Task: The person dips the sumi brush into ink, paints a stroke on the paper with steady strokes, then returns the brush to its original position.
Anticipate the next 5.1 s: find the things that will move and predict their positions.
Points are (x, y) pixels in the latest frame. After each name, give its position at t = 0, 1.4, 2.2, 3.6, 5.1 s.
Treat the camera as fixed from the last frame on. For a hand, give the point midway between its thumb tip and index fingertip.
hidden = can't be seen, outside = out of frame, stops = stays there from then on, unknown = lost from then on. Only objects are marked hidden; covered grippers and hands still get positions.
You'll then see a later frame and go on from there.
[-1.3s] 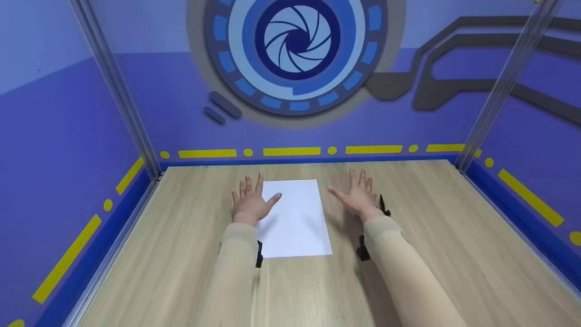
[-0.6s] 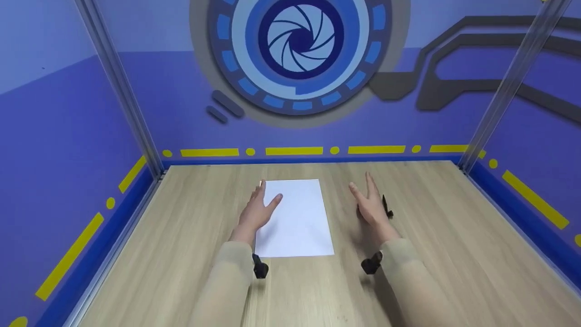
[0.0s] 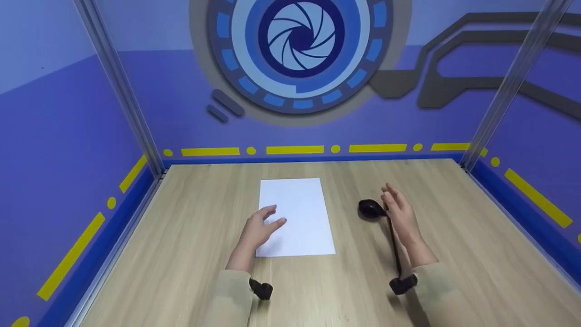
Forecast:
dark sumi brush: (393, 236) (393, 236) (381, 232) (376, 201) (413, 202)
left hand: (284, 215) (285, 243) stops
right hand: (389, 192) (397, 237) (393, 238) (398, 202) (429, 206)

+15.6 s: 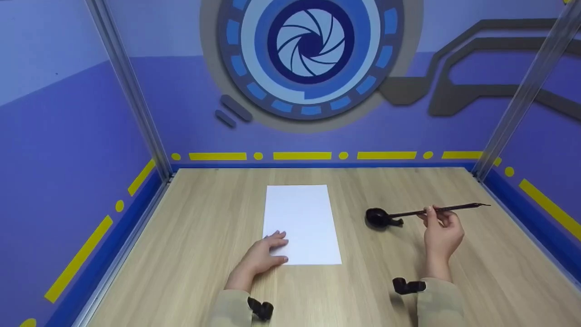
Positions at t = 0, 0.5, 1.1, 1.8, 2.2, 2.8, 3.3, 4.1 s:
dark sumi brush: (429, 211) (430, 211) (433, 208) (421, 202) (406, 198) (367, 188) (335, 183) (312, 190)
right hand: (433, 210) (433, 210) (437, 207) (427, 201) (411, 197) (373, 187) (340, 182) (317, 188)

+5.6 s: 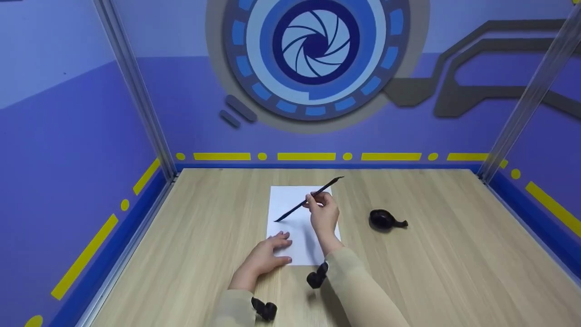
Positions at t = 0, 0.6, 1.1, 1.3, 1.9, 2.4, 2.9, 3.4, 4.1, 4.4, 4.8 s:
dark sumi brush: (308, 200) (303, 199) (304, 198) (305, 199) (309, 198) (313, 198) (319, 197) (324, 197) (332, 197) (336, 197) (342, 197)
right hand: (312, 197) (306, 198) (306, 197) (307, 197) (311, 197) (315, 197) (321, 197) (326, 196) (335, 196) (340, 196) (345, 195)

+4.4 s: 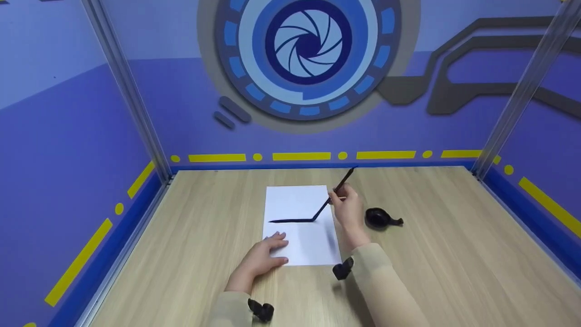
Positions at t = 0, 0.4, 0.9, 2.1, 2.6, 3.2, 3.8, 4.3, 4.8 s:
dark sumi brush: (331, 196) (337, 196) (342, 196) (367, 173) (388, 178) (409, 189) (406, 208) (401, 229) (402, 242)
right hand: (335, 195) (340, 194) (344, 194) (367, 174) (390, 178) (405, 192) (404, 210) (400, 238) (405, 251)

